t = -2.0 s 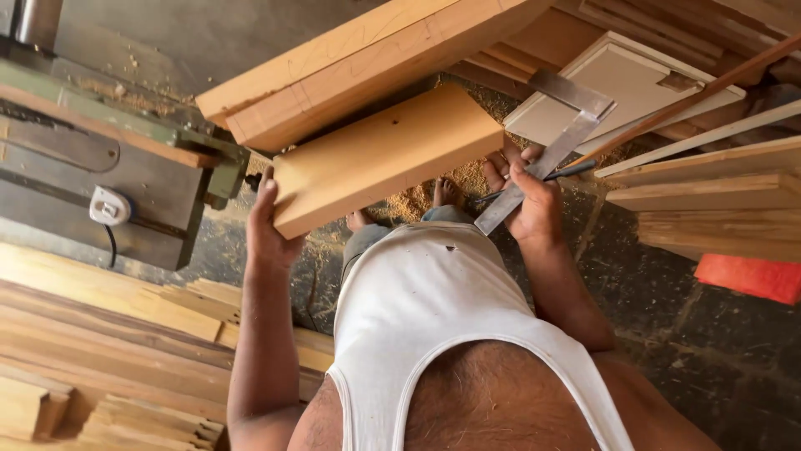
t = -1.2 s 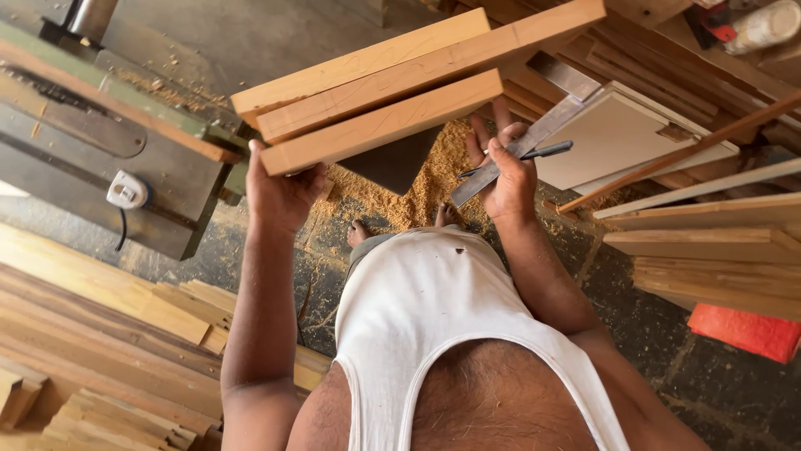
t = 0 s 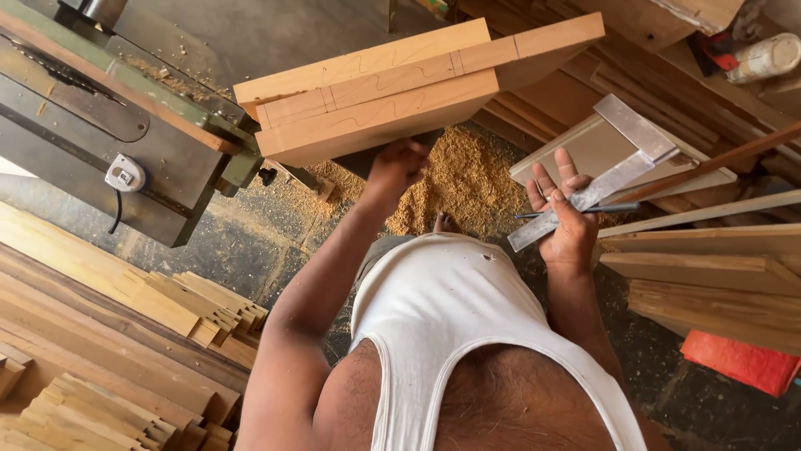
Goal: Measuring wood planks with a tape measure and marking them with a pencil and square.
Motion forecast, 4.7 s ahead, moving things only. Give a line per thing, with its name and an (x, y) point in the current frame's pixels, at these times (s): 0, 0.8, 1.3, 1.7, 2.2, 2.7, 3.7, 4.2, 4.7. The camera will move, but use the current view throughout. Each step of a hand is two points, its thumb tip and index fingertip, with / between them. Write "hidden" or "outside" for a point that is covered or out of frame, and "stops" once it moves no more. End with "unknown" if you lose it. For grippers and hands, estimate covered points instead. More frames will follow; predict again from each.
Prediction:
short reddish wooden plank: (379, 121) (370, 121) (353, 131) (350, 140) (350, 148) (358, 152) (312, 199) (346, 182) (338, 180)
long wooden plank: (432, 73) (426, 72) (397, 70) (383, 76) (383, 90) (385, 92) (338, 142) stops
short pale wooden plank: (362, 63) (357, 67) (330, 78) (322, 93) (323, 106) (328, 112) (279, 156) stops
metal try square: (612, 182) (617, 171) (618, 164) (600, 145) (594, 136) (572, 108) (585, 41) (572, 44) (579, 44)
dark pen with blue end: (588, 210) (597, 213) (600, 206) (592, 189) (589, 183) (586, 159) (607, 96) (598, 100) (607, 95)
left hand: (414, 150)/(418, 147) (418, 127)/(408, 33) (402, 126)/(370, 30) (399, 128)/(356, 40) (411, 129)/(394, 58) (417, 132)/(390, 58) (278, 242)/(215, 268) (314, 226)/(275, 234) (312, 221)/(271, 226)
right hand: (555, 194)/(570, 186) (562, 197)/(565, 183) (566, 195)/(570, 177) (555, 184)/(556, 166) (554, 173)/(549, 154) (551, 154)/(546, 125) (573, 96)/(574, 59) (560, 101)/(561, 66) (563, 96)/(566, 58)

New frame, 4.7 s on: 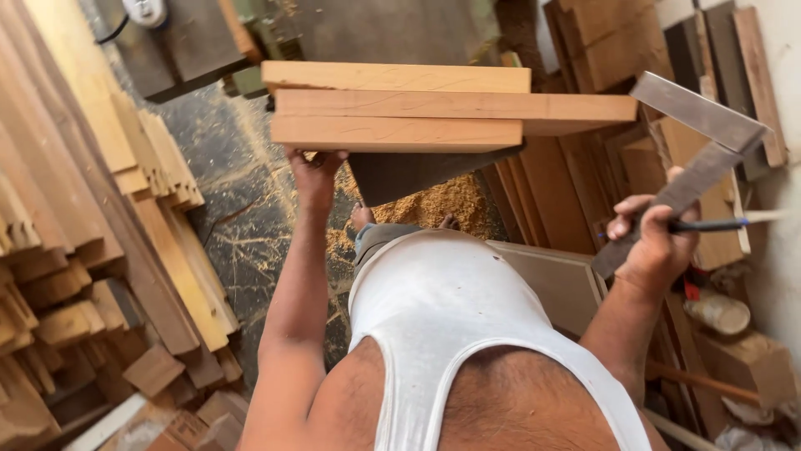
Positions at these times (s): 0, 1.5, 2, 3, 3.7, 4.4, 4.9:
short reddish wooden plank: (396, 134) (391, 123) (398, 111) (410, 112) stops
long wooden plank: (456, 106) (456, 106) (455, 84) (468, 85) stops
short pale wooden plank: (396, 78) (396, 78) (395, 56) (404, 57) stops
metal try square: (701, 175) (685, 181) (677, 172) (535, 123) (480, 89) (473, 94) (474, 94)
dark pen with blue end: (691, 227) (675, 234) (665, 230) (562, 163) (503, 164) (558, 172) (566, 176)
left hand: (347, 152)/(299, 129) (343, 140)/(257, 132) (430, 144)/(429, 29) (487, 109)/(491, 36) (464, 60)/(455, 8) (458, 42)/(451, 11) (459, 42)/(451, 8)
right hand: (663, 205)/(675, 178) (651, 217)/(662, 181) (648, 217)/(638, 194) (529, 162)/(517, 150) (471, 174)/(479, 155) (526, 172)/(526, 160) (533, 174)/(532, 162)

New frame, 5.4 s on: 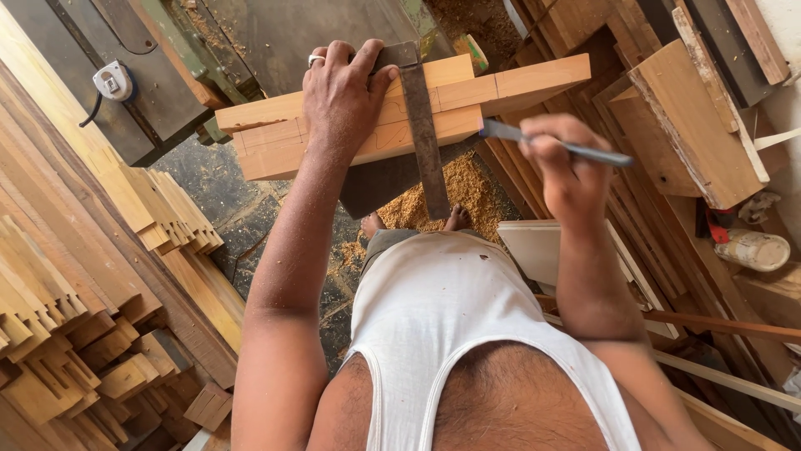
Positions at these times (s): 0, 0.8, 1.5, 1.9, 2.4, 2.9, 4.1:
dark pen with blue end: (561, 145) (478, 75) (469, 70) (476, 138) (478, 146) (507, 143) (464, 89)
right hand: (542, 136)/(526, 136) (446, 76)/(448, 71) (444, 74)/(448, 66) (458, 135)/(455, 129) (453, 148)/(456, 141) (475, 145)/(480, 131) (443, 88)/(445, 81)

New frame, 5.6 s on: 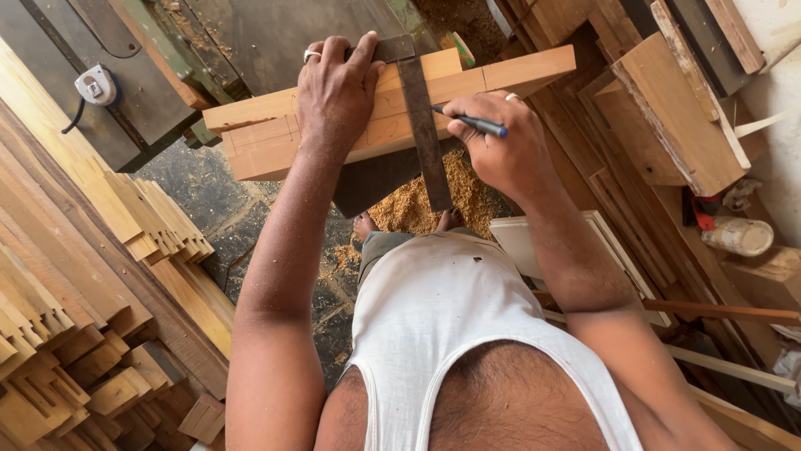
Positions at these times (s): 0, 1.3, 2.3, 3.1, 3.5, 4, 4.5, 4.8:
metal try square: (419, 108) (373, 109) (320, 147) (319, 127) (329, 124) (346, 141) (338, 123) (337, 129)
dark pen with blue end: (472, 121) (456, 180) (417, 78) (417, 77) (407, 36) (286, 118) (269, 63) (264, 114)
left hand: (380, 64)/(369, 34) (320, 31)/(347, 15) (368, 74)/(359, 62) (378, 64)/(352, 65) (384, 60)/(354, 52) (376, 62)/(349, 39) (381, 55)/(344, 22) (391, 49)/(360, 28)
right hand: (448, 124)/(452, 117) (427, 199)/(429, 179) (406, 152)/(399, 81) (407, 153)/(395, 71) (382, 85)/(377, 42) (282, 139)/(289, 132) (266, 93)/(276, 85) (254, 136)/(262, 125)

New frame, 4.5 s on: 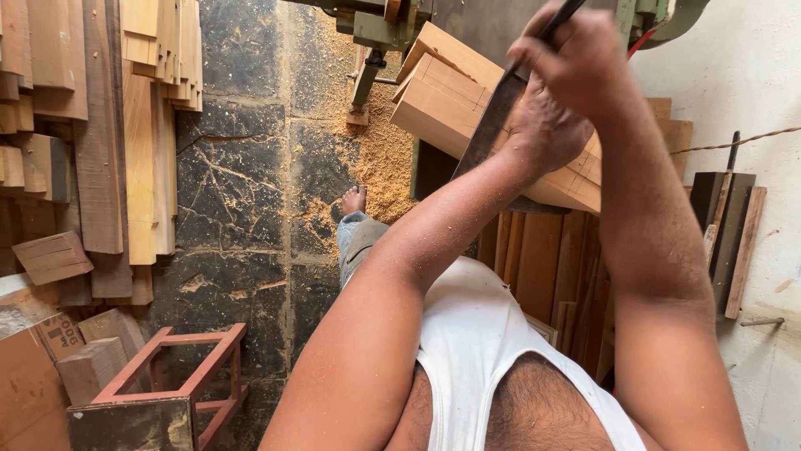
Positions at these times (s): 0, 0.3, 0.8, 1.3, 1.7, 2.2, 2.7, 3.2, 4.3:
metal try square: (496, 113) (486, 114) (480, 103) (480, 100) (480, 102) (476, 134) (487, 113) (491, 105) (478, 101)
dark pen with blue end: (546, 33) (525, 72) (568, 59) (564, 64) (529, 64) (495, 81) (524, 67) (522, 45) (626, 50)
left hand: (585, 102)/(592, 55) (597, 106)/(591, 69) (603, 109)/(595, 77) (595, 109)/(586, 84) (605, 102)/(595, 82) (583, 108)/(586, 79) (573, 106)/(564, 83) (568, 111)/(574, 90) (563, 97)/(563, 86)
right hand: (515, 49)/(525, 51) (495, 77)/(510, 77) (527, 68)/(543, 62) (522, 76)/(540, 67) (490, 82)/(503, 82) (472, 94)/(481, 90) (485, 78)/(503, 76) (495, 54)/(495, 45) (594, 49)/(599, 43)

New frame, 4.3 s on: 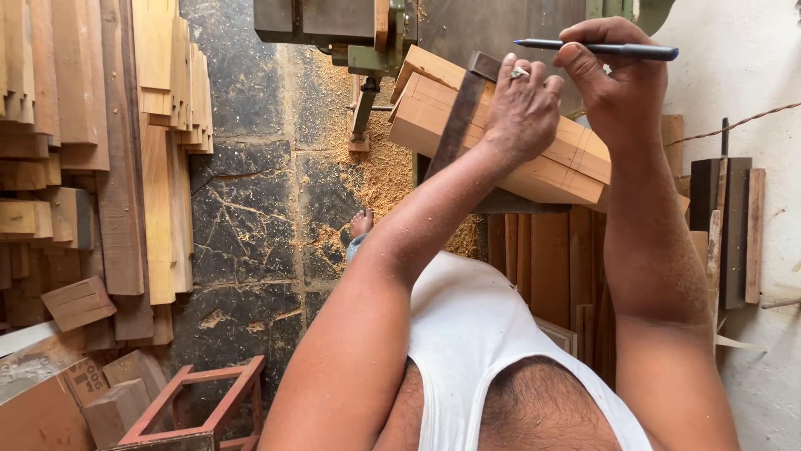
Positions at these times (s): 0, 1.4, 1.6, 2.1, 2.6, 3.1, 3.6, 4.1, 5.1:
long wooden plank: (548, 148) (548, 148) (548, 148) (548, 148) (548, 148) (548, 148) (548, 148) (548, 148) (611, 136)
metal try square: (463, 108) (444, 119) (448, 112) (453, 112) (455, 108) (643, 119) (675, 257) (727, 260) (728, 235)
dark pen with blue end: (596, 49) (453, 62) (468, 47) (481, 27) (481, 47) (689, 216) (648, 279) (691, 277) (761, 246)
left hand: (545, 98)/(545, 87) (548, 103)/(539, 68) (549, 106)/(544, 72) (543, 99)/(539, 65) (562, 96)/(559, 68) (672, 182)/(719, 152) (615, 269)/(664, 236) (545, 152)/(558, 124) (426, 39)/(428, 20)
right hand: (565, 50)/(569, 44) (431, 80)/(441, 76) (441, 62)/(451, 61) (470, 27)/(475, 28) (453, 57)/(466, 57) (681, 186)/(688, 171) (655, 259)/(643, 249) (684, 246)/(696, 253) (764, 205)/(771, 210)

